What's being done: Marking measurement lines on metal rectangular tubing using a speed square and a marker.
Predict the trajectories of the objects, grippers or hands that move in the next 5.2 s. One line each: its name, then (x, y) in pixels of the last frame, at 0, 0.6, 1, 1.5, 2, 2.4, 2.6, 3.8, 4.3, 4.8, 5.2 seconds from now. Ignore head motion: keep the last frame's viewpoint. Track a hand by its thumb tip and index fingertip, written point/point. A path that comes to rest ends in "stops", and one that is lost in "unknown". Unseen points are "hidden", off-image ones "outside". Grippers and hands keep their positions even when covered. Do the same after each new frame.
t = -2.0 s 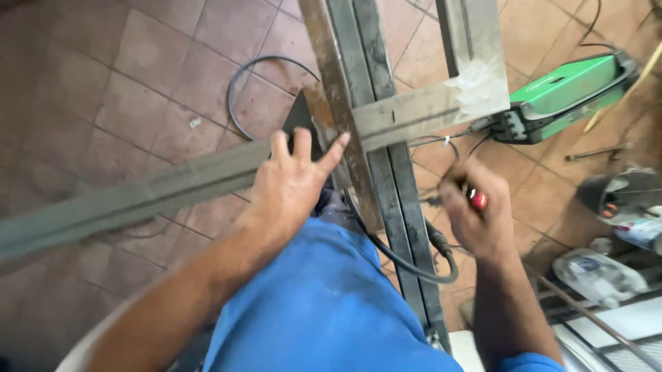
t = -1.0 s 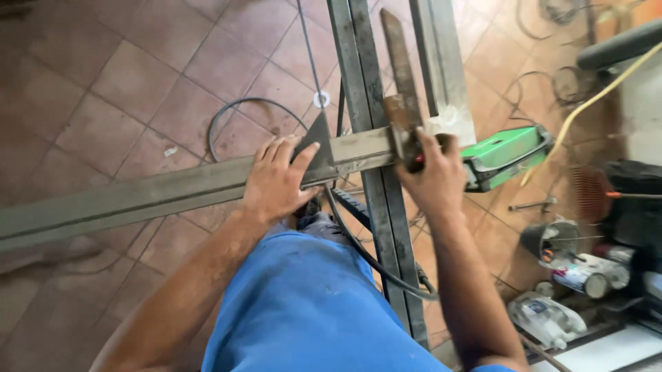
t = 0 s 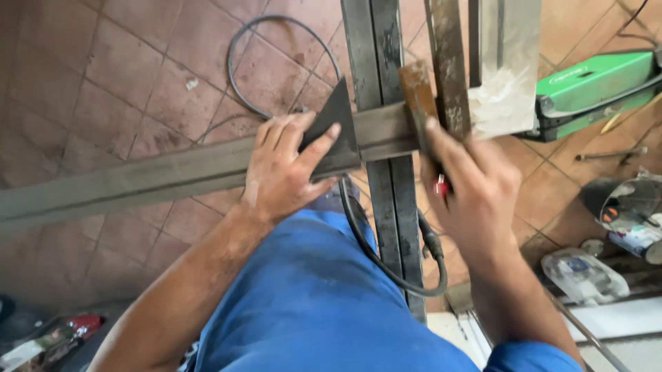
black triangular speed square: (338, 132) (305, 133) (325, 137) (337, 134) (337, 134) (341, 120) (339, 120) (338, 114) (340, 116) (338, 128) (341, 129)
short rusty tube piece: (422, 112) (423, 120) (423, 120) (422, 112) (411, 118) (367, 124) (365, 125) (369, 127) (370, 128) (386, 122) (393, 129)
long rusty metal bar: (451, 83) (451, 83) (451, 83) (451, 83) (451, 83) (451, 83) (451, 83) (451, 83) (451, 83) (451, 83) (451, 99)
marker with red end cap: (441, 186) (373, 190) (429, 193) (432, 164) (416, 165) (380, 162) (376, 160) (419, 159) (568, 233) (387, 152) (474, 125)
left hand: (336, 173)/(338, 129) (313, 174)/(302, 133) (332, 175)/(321, 136) (339, 173)/(337, 130) (342, 168)/(338, 130) (345, 168)/(340, 135) (347, 170)/(342, 135) (333, 152)/(372, 135) (331, 147)/(372, 133) (348, 169)/(338, 140) (353, 171)/(340, 135)
right hand: (426, 161)/(422, 120) (372, 188)/(363, 132) (413, 189)/(414, 170) (427, 162)/(429, 120) (413, 163)/(412, 123) (373, 159)/(372, 119) (370, 157)/(367, 119) (411, 159)/(416, 150) (543, 210)/(548, 211) (373, 157)/(399, 122) (446, 129)/(468, 97)

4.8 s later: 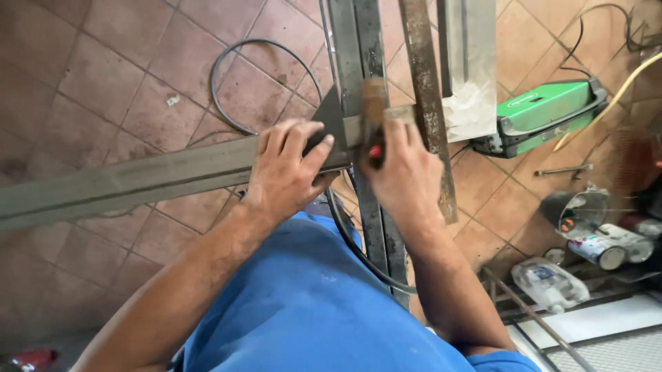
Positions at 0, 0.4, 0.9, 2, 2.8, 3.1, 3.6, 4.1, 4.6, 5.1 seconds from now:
black triangular speed square: (331, 128) (333, 129) (346, 126) (353, 125) (354, 118) (353, 110) stops
short rusty tube piece: (373, 124) (380, 130) (395, 123) (397, 121) (379, 124) stops
long rusty metal bar: (429, 103) (428, 104) (415, 100) (416, 101) (397, 101) stops
marker with red end cap: (374, 152) (448, 127) (418, 118) (421, 126) (414, 129) (507, 146) (419, 149) (418, 149) (494, 149) (440, 150)
left hand: (340, 166)/(332, 138) (344, 168)/(333, 134) (356, 168)/(344, 132) (358, 166)/(349, 131) (360, 169)/(351, 129) (351, 141)/(366, 122) (355, 142)/(409, 126) (353, 149)/(400, 130) (354, 153)/(396, 132) (349, 154)/(395, 134)
right hand: (361, 157)/(384, 124) (425, 131)/(443, 103) (385, 146)/(423, 81) (385, 139)/(427, 84) (399, 133)/(408, 99) (493, 135)/(481, 115) (404, 146)/(410, 130) (403, 148)/(408, 127) (468, 129)/(476, 114) (430, 145)/(436, 136)

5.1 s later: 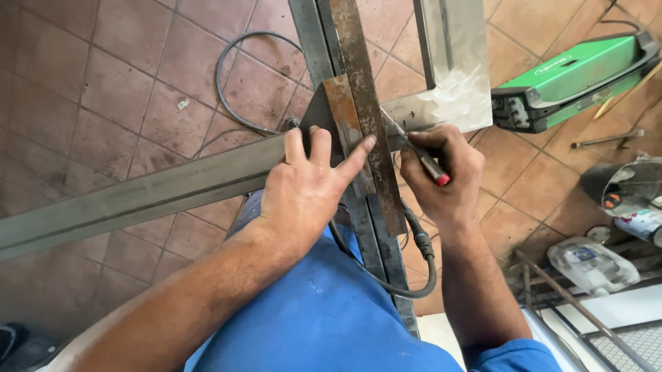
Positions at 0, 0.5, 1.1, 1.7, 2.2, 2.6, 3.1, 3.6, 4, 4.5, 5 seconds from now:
black triangular speed square: (320, 118) (319, 117) (317, 118) (319, 133) (322, 132) (343, 126) (366, 121) (369, 123) (369, 121) (367, 122) (370, 111)
short rusty tube piece: (350, 134) (350, 133) (351, 134) (379, 119) (448, 77) (454, 70) (463, 71) (463, 71) (463, 71) (420, 82) (390, 96)
long rusty metal bar: (368, 105) (368, 107) (369, 107) (390, 70) (477, 45) (482, 49) (488, 69) stops
marker with red end cap: (422, 157) (454, 195) (474, 202) (396, 164) (473, 117) (492, 103) (498, 173) (440, 176) (521, 162) (424, 155) (400, 163)
left hand: (324, 167)/(373, 141) (324, 164)/(373, 140) (320, 166)/(373, 141) (328, 174)/(323, 142) (332, 174)/(322, 128) (354, 169)/(349, 121) (375, 160)/(366, 102) (376, 157)/(369, 104) (383, 155)/(367, 104) (372, 166)/(365, 107) (371, 161)/(370, 112)
right hand: (411, 152)/(415, 142) (428, 183)/(438, 188) (454, 176)/(460, 182) (379, 168)/(410, 109) (444, 120)/(481, 65) (454, 110)/(498, 51) (537, 200)/(493, 148) (425, 164)/(437, 160) (510, 117)/(506, 128) (427, 149)/(429, 110) (386, 152)/(394, 121)

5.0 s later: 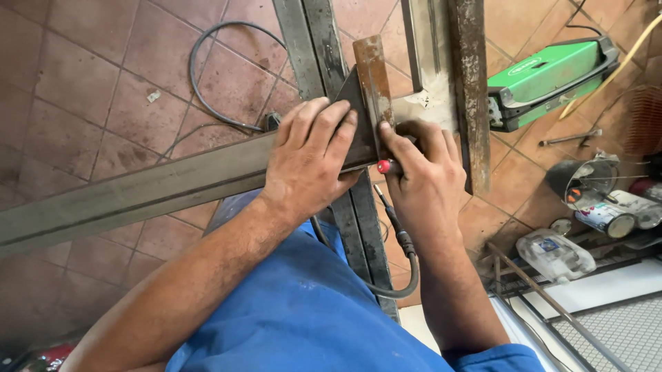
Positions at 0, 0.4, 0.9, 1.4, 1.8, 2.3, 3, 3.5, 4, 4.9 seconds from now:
black triangular speed square: (355, 112) (352, 110) (355, 112) (353, 109) (352, 110) (349, 118) (308, 282) outside outside outside
short rusty tube piece: (376, 97) (373, 97) (377, 105) (378, 104) (378, 104) (375, 97) (440, 268) outside outside outside
marker with red end cap: (386, 165) (387, 166) (519, 191) (439, 156) (448, 196) (392, 143) (454, 288) outside outside outside
left hand: (356, 162)/(356, 113) (362, 165)/(379, 118) (363, 171)/(378, 119) (360, 168)/(379, 119) (361, 171)/(378, 120) (350, 165)/(356, 107) (323, 297)/(324, 241) outside/(345, 354) outside/(387, 371) outside/(499, 351)
right hand: (372, 154)/(380, 122) (370, 153)/(381, 126) (531, 174)/(489, 162) (427, 140)/(431, 139) (425, 181)/(435, 185) (364, 147)/(399, 122) (430, 290)/(442, 262) outside outside outside

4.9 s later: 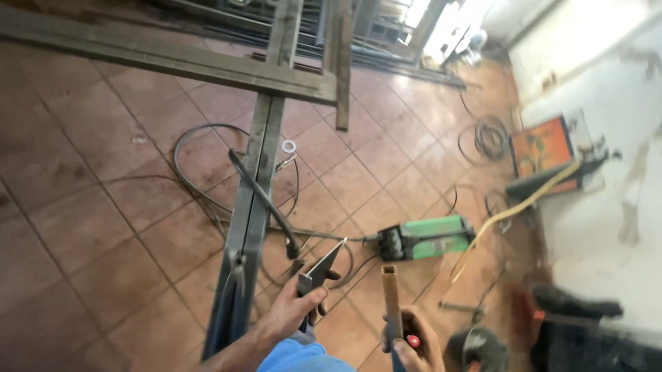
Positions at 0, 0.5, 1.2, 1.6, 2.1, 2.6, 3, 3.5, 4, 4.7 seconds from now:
black triangular speed square: (321, 269) (324, 185) (359, 55) outside outside outside (268, 6) (281, 18) stops
short rusty tube piece: (393, 315) (420, 181) (414, 18) outside outside outside outside outside stops
marker with red end cap: (413, 340) (436, 185) (433, 9) outside outside outside outside outside outside (333, 37)
left hand: (326, 288)/(337, 271) (332, 189)/(322, 171) (382, 45)/(356, 44) outside (295, 11)/outside (280, 7)/outside (280, 10)/outside (340, 2)/outside (312, 83)/(287, 80) (349, 93)/(322, 94)
right hand: (395, 341)/(387, 319) (424, 189)/(416, 186) (424, 24)/(415, 19) outside outside outside outside outside (331, 8)/(323, 8) (346, 54)/(328, 46)

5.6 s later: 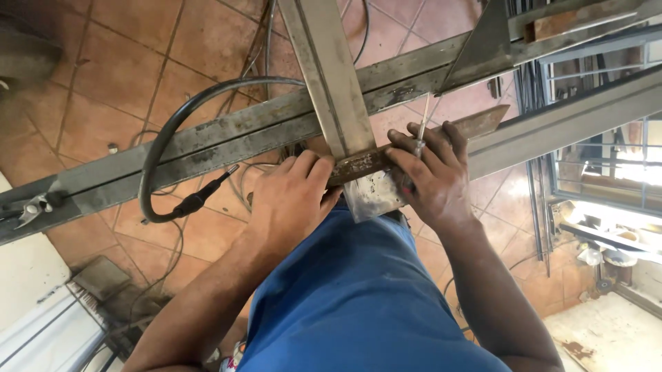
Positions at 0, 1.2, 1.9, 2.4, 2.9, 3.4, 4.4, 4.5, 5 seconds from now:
long rusty metal bar: (379, 160) (387, 155) (385, 154) (384, 158) (384, 158) (389, 156) (388, 158) (386, 157) (414, 190)
marker with red end cap: (418, 150) (470, 148) (470, 143) (468, 147) (465, 145) (465, 147) (482, 159) (472, 153) (488, 168)
left hand: (339, 191)/(327, 168) (355, 176)/(350, 150) (356, 175)/(351, 151) (355, 183)/(351, 156) (351, 151)/(336, 95) (354, 160)/(342, 134) (358, 192)/(356, 148) (356, 188)/(355, 164) (401, 221)/(397, 206)
right hand: (387, 160)/(384, 148) (427, 149)/(441, 135) (426, 149)/(439, 133) (418, 154)/(434, 136) (420, 156)/(432, 137) (424, 157)/(433, 137) (442, 164)/(456, 149) (425, 164)/(445, 145) (455, 190)/(465, 172)

